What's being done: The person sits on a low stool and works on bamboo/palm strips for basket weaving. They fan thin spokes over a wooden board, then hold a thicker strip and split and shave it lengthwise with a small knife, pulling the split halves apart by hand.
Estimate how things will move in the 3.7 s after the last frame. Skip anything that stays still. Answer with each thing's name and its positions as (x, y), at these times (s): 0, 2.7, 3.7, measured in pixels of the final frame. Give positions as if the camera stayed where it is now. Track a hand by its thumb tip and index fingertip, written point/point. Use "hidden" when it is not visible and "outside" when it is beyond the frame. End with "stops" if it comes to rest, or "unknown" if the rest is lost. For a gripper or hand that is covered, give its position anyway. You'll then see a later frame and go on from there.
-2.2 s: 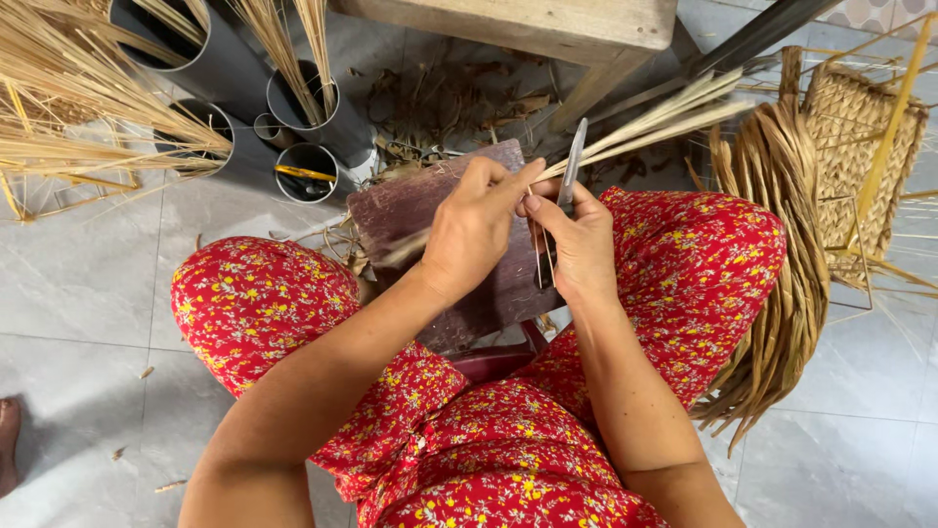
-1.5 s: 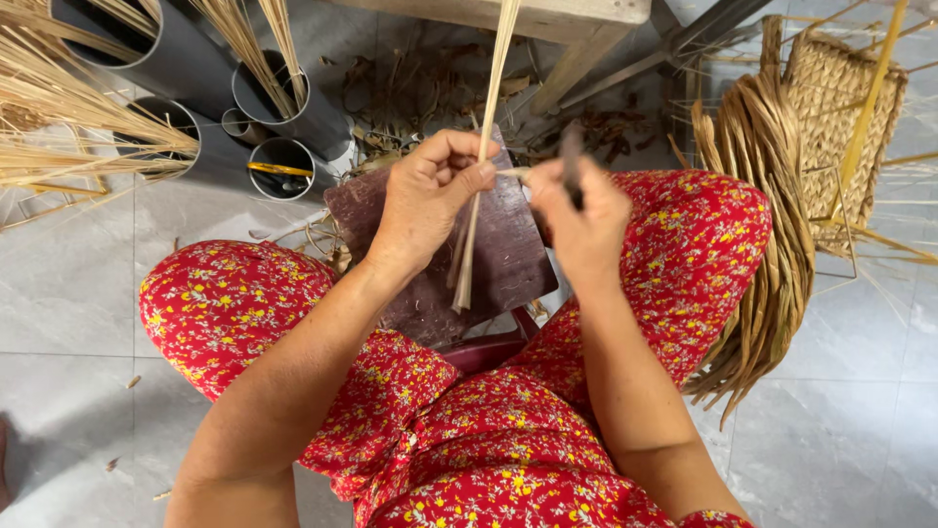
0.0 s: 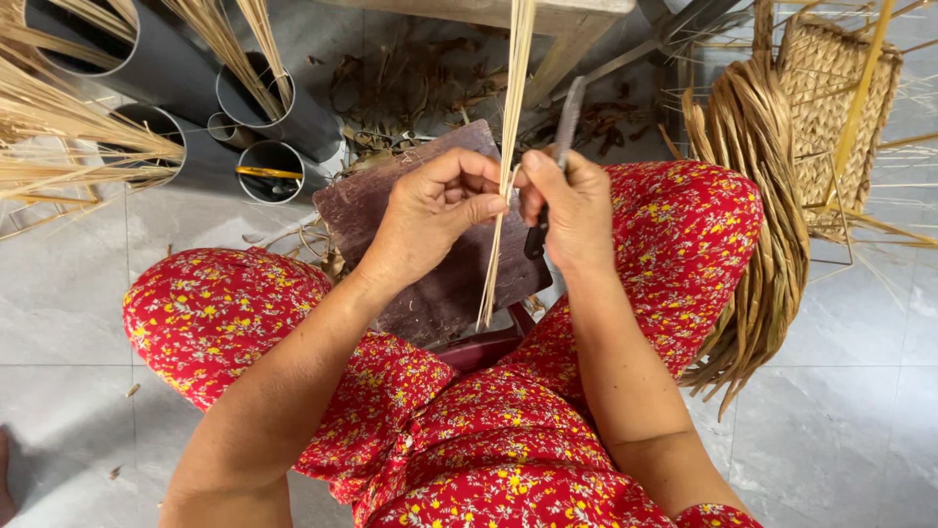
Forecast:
small knife with black handle: (558, 164) (534, 189) (637, 103)
right hand: (532, 157)/(526, 177) (508, 191)/(505, 190) (626, 82)/(604, 52)

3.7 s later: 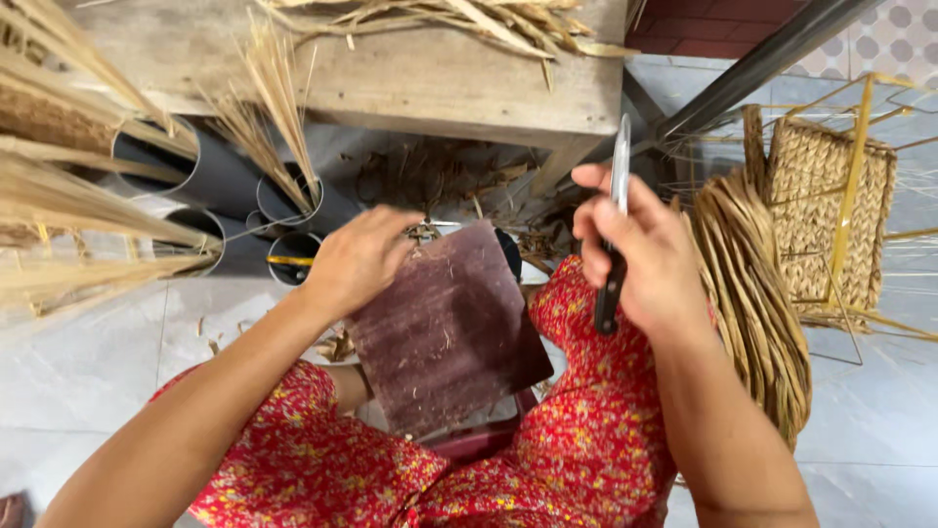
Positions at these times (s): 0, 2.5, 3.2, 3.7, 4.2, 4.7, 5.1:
small knife with black handle: (617, 223) (620, 240) (645, 413) (537, 384) (543, 446) (640, 519) outside
long pale bamboo strip: hidden outside (453, 336) (472, 382) (427, 438) (444, 480) (424, 470)
left hand: (408, 244)/(413, 216) outside (470, 341)/(464, 328) (504, 408)/(513, 366) (559, 442)/(591, 406) (569, 486)/(591, 465) (557, 513)/(565, 494)
right hand: (604, 207)/(587, 178) (604, 220)/(580, 210) (677, 396)/(661, 291) (543, 398)/(532, 350) (528, 443)/(515, 395) (653, 519)/(626, 424) outside/(584, 473)

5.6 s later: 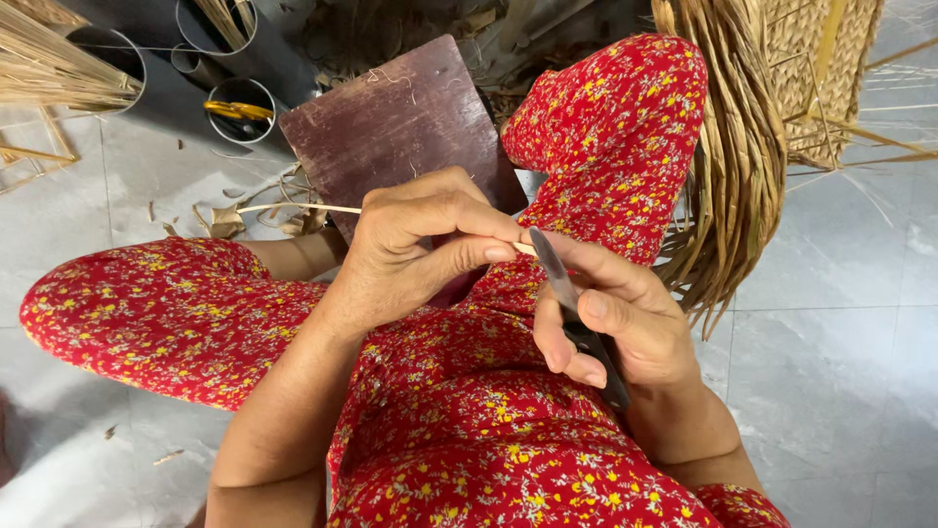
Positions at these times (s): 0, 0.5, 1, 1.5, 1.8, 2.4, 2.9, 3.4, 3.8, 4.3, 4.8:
long pale bamboo strip: (374, 214) (377, 206) (375, 213) (374, 204) (375, 203) (368, 212) (366, 222) (373, 225) (374, 227) (376, 232) (379, 248)
right hand: (597, 293)/(536, 239) (595, 294)/(534, 240) (591, 295)/(538, 240) (595, 292)/(537, 238) (593, 295)/(534, 241) (589, 293)/(540, 241) (585, 291)/(540, 243) (588, 296)/(539, 247) (588, 294)/(539, 245) (590, 292)/(547, 264) (576, 272)/(554, 251)

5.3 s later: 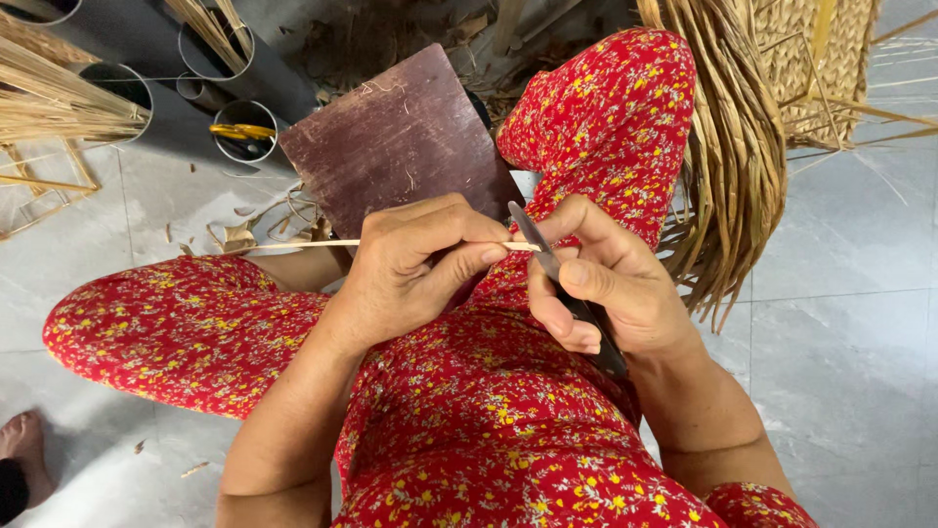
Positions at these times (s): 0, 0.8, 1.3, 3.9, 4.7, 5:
small knife with black handle: (564, 286) (571, 273) (569, 271) hidden (717, 348) (699, 332)
long pale bamboo strip: (366, 242) (367, 248) (363, 236) (368, 329) (430, 336) (456, 348)
left hand: (502, 252)/(503, 239) (504, 251)/(502, 243) (502, 247)/(504, 232) (476, 507)/(490, 493) (485, 404)/(492, 384) (503, 399)/(502, 374)
right hand: (575, 261)/(534, 245) (581, 254)/(559, 237) (580, 249)/(554, 236) outside (758, 354)/(708, 338) (721, 483)/(678, 393)

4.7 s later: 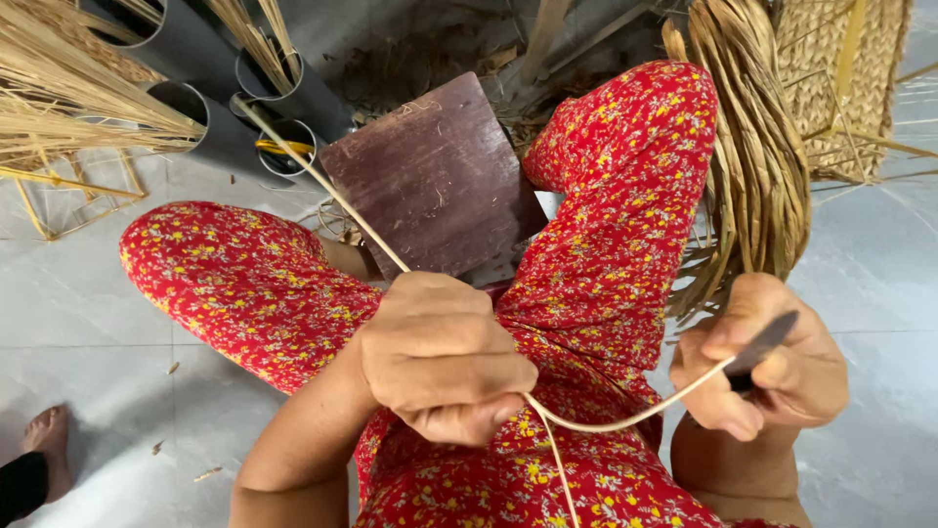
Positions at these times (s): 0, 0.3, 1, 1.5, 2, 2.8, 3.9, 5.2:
small knife with black handle: (744, 364) (725, 347) (686, 313) (648, 332) (641, 286) (622, 268) (560, 239) (481, 198)
long pale bamboo strip: (462, 337) (489, 347) (495, 325) (517, 311) (495, 275) (533, 257) (527, 185) (439, 209)
left hand: (516, 402)/(522, 384) (532, 400)/(531, 376) (505, 328)/(505, 321) (474, 297)/(479, 293) (462, 265)/(465, 262) (458, 252)/(472, 247) (492, 190)/(502, 175) (424, 235)/(489, 256)
right hand: (787, 371)/(736, 353) (750, 493)/(707, 400) (720, 323)/(661, 280) (669, 336)/(601, 301) (663, 290)/(597, 242) (647, 257)/(587, 225) (559, 213)/(522, 175) (464, 212)/(437, 188)

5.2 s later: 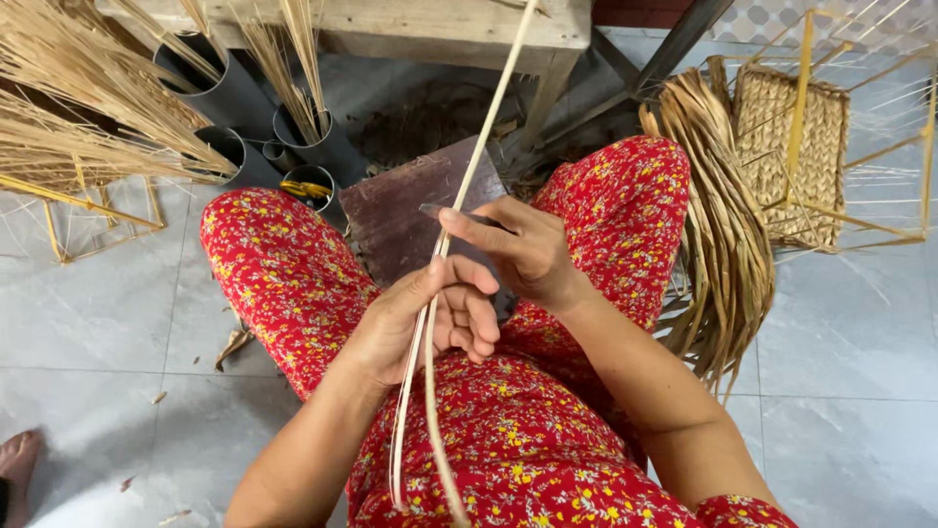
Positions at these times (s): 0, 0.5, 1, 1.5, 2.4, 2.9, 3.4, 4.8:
small knife with black handle: (484, 227) (524, 217) (548, 273) (537, 274) (555, 288) (599, 264) (582, 276) (520, 298)
long pale bamboo strip: (447, 235) (471, 220) (445, 175) (502, 220) (537, 261) (557, 254) (591, 238) (537, 253)
left hand: (433, 256)/(488, 280) (443, 229)/(485, 228) (427, 202)/(441, 174) (463, 252)/(474, 217) (453, 331)/(463, 332) (394, 377)/(409, 371) (509, 311)/(532, 288) (480, 308)/(484, 316)
right hand: (468, 241)/(448, 214) (510, 217)/(525, 177) (539, 265)/(521, 239) (517, 263)/(509, 203) (550, 273)/(530, 250) (594, 242)/(571, 232) (581, 264)/(556, 243) (515, 290)/(492, 275)

